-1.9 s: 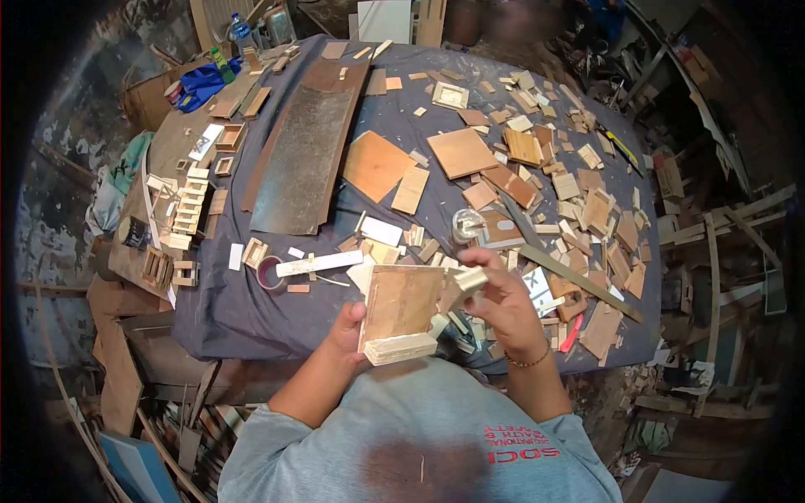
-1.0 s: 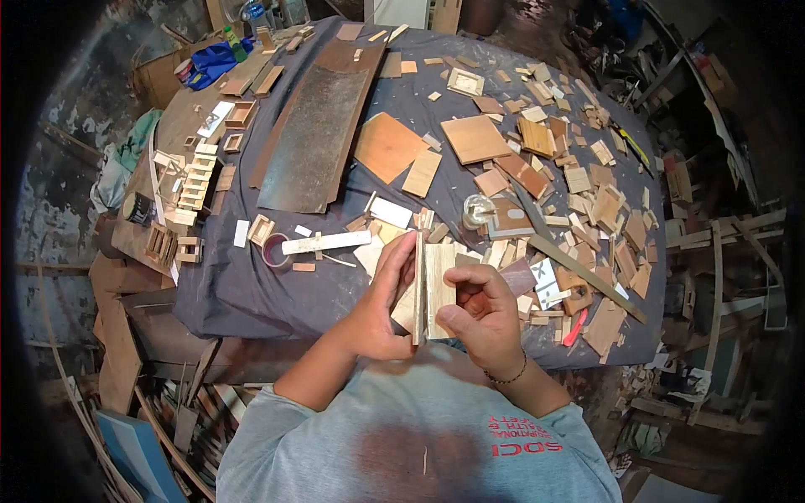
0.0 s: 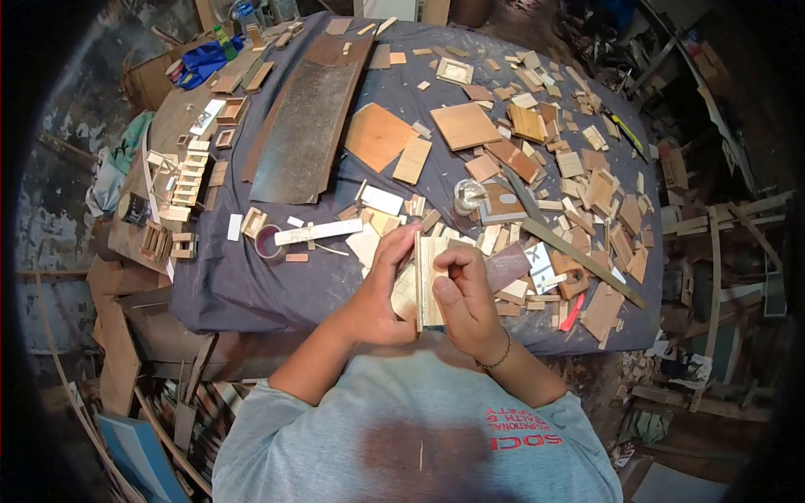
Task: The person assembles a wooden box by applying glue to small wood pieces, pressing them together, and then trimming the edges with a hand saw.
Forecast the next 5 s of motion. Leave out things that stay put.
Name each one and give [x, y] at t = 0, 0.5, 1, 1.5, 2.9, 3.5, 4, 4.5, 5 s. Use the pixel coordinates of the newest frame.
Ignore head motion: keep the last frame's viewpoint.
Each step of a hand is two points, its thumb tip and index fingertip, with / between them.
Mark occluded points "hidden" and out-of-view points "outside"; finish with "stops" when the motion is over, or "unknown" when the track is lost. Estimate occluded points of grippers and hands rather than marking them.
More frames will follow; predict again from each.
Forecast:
plywood box base with side wall: [418, 282] [412, 267] [412, 267] [406, 268] [397, 284] [400, 286] [405, 301] [402, 299] [410, 300]
pale plywood side piece: [433, 279] [429, 266] [427, 269] [421, 270] [401, 295] [399, 288] [383, 300] [381, 303] [393, 296]
short thin wood strip: hidden hidden hidden hidden hidden hidden [480, 287] [463, 279] [418, 284]
left hand: [419, 322]/[416, 230] [418, 314]/[418, 229] [434, 315]/[420, 228] [424, 300]/[417, 233] [395, 320]/[397, 278] [392, 306]/[393, 281] [382, 294]/[388, 294] [387, 299]/[387, 297] [401, 306]/[397, 290]
right hand: [439, 283]/[439, 259] [434, 270]/[435, 247] [423, 276]/[436, 262] [415, 279]/[431, 263] [415, 312]/[416, 273] [402, 309]/[405, 276] [474, 285]/[479, 275] [464, 290]/[466, 283] [432, 295]/[436, 286]

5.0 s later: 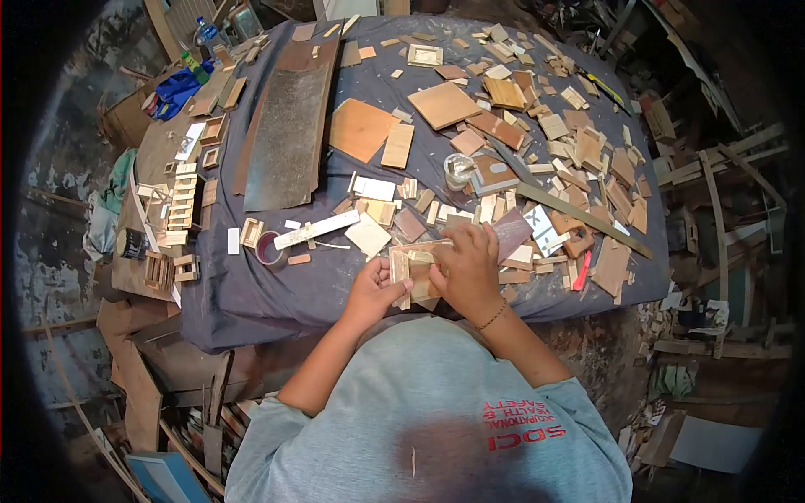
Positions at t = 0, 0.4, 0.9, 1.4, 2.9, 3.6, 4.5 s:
plywood box base with side wall: [416, 277] [408, 271] [411, 270] [406, 283] [505, 253] [600, 249] [601, 253]
pale plywood side piece: [399, 275] [392, 270] [389, 267] [384, 290] [494, 269] [587, 237] [588, 245]
short thin wood strip: [421, 257] [407, 245] [410, 242] [495, 247] hidden hidden hidden
flat brown rectangular wood panel: [458, 233] [458, 233] [458, 233] [458, 233] [521, 245] [603, 217] [592, 230]
left hand: [409, 284]/[402, 269] [400, 284]/[394, 265] [395, 277]/[395, 257] [385, 284]/[390, 283] [495, 264]/[487, 254] [593, 238]/[589, 237] [596, 244]/[588, 235]
right hand: [438, 265]/[440, 255] [428, 254]/[424, 243] [431, 247]/[425, 232] [485, 253]/[499, 233] [539, 251]/[542, 244] [630, 213]/[623, 205] [623, 232]/[611, 224]

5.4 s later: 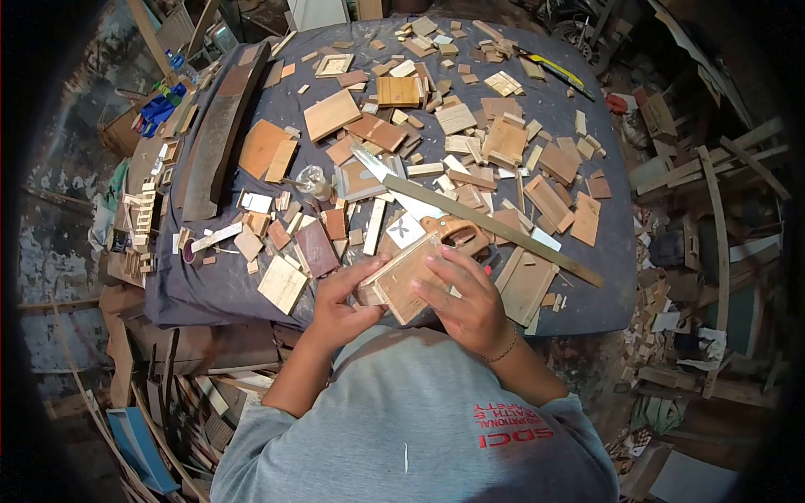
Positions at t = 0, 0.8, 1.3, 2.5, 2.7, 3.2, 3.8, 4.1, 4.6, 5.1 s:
plywood box base with side wall: [384, 293] [399, 312] [386, 305] [399, 268] [421, 255] [452, 218] [424, 187] [404, 157] [371, 173] [371, 193]
pale plywood side piece: [370, 294] [368, 308] [352, 307] [374, 266] [395, 249] [434, 212] [406, 184] [385, 158] [350, 174] hidden
flat brown rectangular wood panel: [410, 278] [405, 267] [392, 257] [506, 225] [506, 225] [506, 225] [506, 225] [506, 225] hidden hidden
left hand: [381, 306]/[381, 263] [382, 301]/[383, 270] [362, 292]/[363, 267] [382, 263]/[389, 258] [402, 246]/[411, 241] [436, 198]/[444, 205] [405, 173]/[410, 177] [381, 146]/[388, 152] [352, 167]/[359, 171] [353, 188]/[359, 190]
right hand: [437, 299]/[417, 283] [410, 273]/[403, 264] [411, 266]/[401, 261] [423, 259]/[420, 242] [444, 246]/[438, 231] [525, 198]/[541, 187] [499, 131]/[505, 128] [454, 115]/[458, 110] [399, 87]/[400, 80] [417, 49]/[430, 41]

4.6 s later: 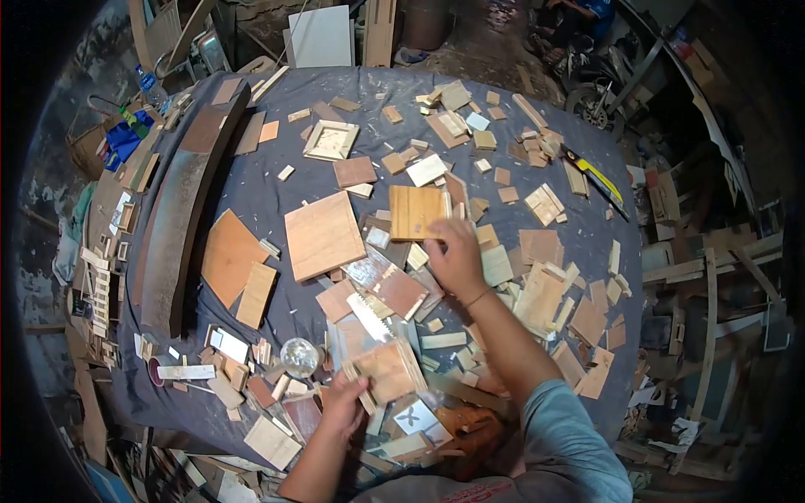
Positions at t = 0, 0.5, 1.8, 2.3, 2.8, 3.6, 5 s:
plywood box base with side wall: [385, 373] [381, 389] [366, 459] [364, 490] outside outside [360, 476]
pale plywood side piece: [360, 387] hidden [345, 475] outside outside outside [337, 479]
brown plywood piece with pale layered edges: [448, 128] [445, 128] [439, 446] outside outside outside hidden
left hand: [363, 379]/[366, 361] [362, 394]/[364, 376] [348, 457]/[351, 445] [358, 489]/[308, 475] outside outside [345, 463]/[328, 446]
right hand: [433, 241]/[436, 229] [445, 132]/[462, 121] [463, 443]/[467, 439] outside outside outside [382, 418]/[372, 410]

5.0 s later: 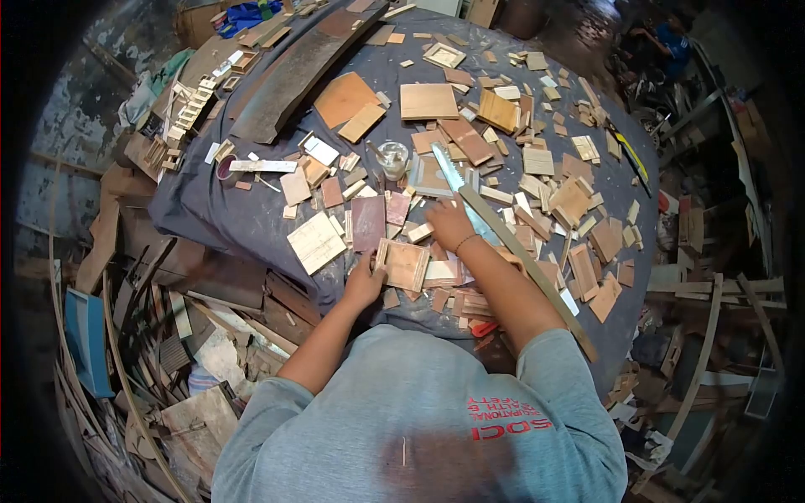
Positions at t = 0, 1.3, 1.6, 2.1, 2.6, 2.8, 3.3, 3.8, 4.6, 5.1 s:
plywood box base with side wall: [402, 265] [461, 322] [466, 325] [479, 282] [473, 268] [467, 263] [456, 260] [455, 258] [443, 244] [411, 226]
pale plywood side piece: [381, 259] [444, 296] [449, 298] [450, 274] [446, 274] [439, 273] [426, 272] [428, 275] [414, 262] [383, 250]
brown plywood piece with pale layered edges: hidden [476, 295] [484, 297] [490, 315] [481, 315] [475, 311] [462, 315] [465, 324] [469, 304] [420, 279]
left hand: [384, 268]/[372, 251] [426, 299]/[434, 283] [432, 301]/[441, 286] [439, 262]/[445, 260] [449, 267]/[449, 256] [445, 268]/[446, 252] [437, 276]/[434, 244] [436, 278]/[428, 243] [419, 268]/[411, 235] [390, 256]/[392, 221]
right hand: [435, 230]/[429, 220] [506, 315]/[496, 291] [515, 314]/[510, 294] [519, 340]/[522, 324] [488, 338]/[493, 319] [480, 338]/[485, 319] [468, 345]/[484, 316] [463, 327]/[459, 310] [460, 300]/[459, 278] [428, 265]/[431, 245]

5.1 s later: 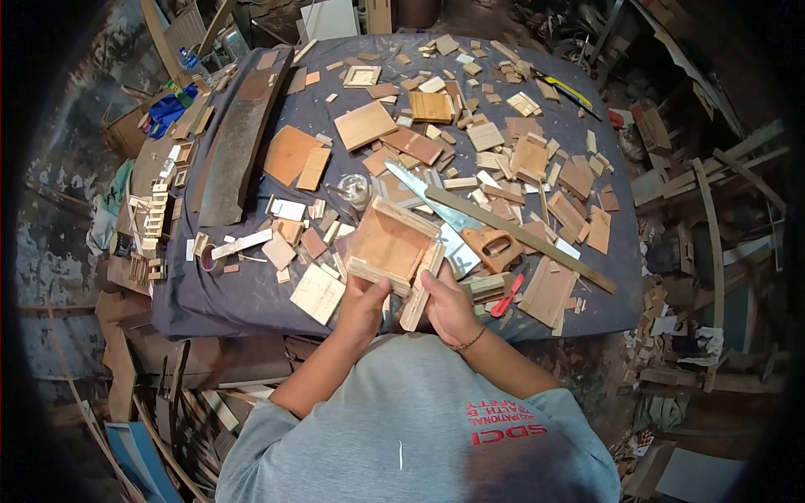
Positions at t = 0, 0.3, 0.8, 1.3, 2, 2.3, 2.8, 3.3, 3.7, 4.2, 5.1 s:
plywood box base with side wall: [392, 245] [340, 259] [284, 314] [280, 311] [278, 319] [279, 326] [286, 325] [281, 330] [280, 338] [287, 327] [280, 317]
pale plywood side piece: [377, 275] [341, 293] [269, 283] [261, 283] [257, 296] [259, 296] [266, 295] [261, 302] [253, 331] [260, 331] [258, 325]
brown plywood piece with pale layered edges: [421, 287] [389, 269] [308, 277] [287, 283] [297, 280] [297, 293] [302, 295] [298, 298] [288, 304] [294, 292] [295, 283]
left hand: [386, 278]/[375, 247] [290, 290]/[332, 255] [269, 294]/[280, 267] [264, 292]/[270, 262] [260, 297]/[273, 274] [263, 301]/[274, 273] [271, 300]/[279, 274] [268, 307]/[276, 282] [267, 295]/[279, 285] [276, 286]/[287, 283] [269, 282]/[279, 280]
right hand: [423, 272]/[418, 254] [370, 266]/[376, 242] [300, 293]/[302, 272] [294, 300]/[294, 279] [305, 294]/[303, 278] [305, 307]/[302, 284] [317, 308]/[307, 288] [310, 310]/[303, 293] [307, 308]/[300, 302] [314, 292]/[304, 287] [313, 267]/[317, 250]

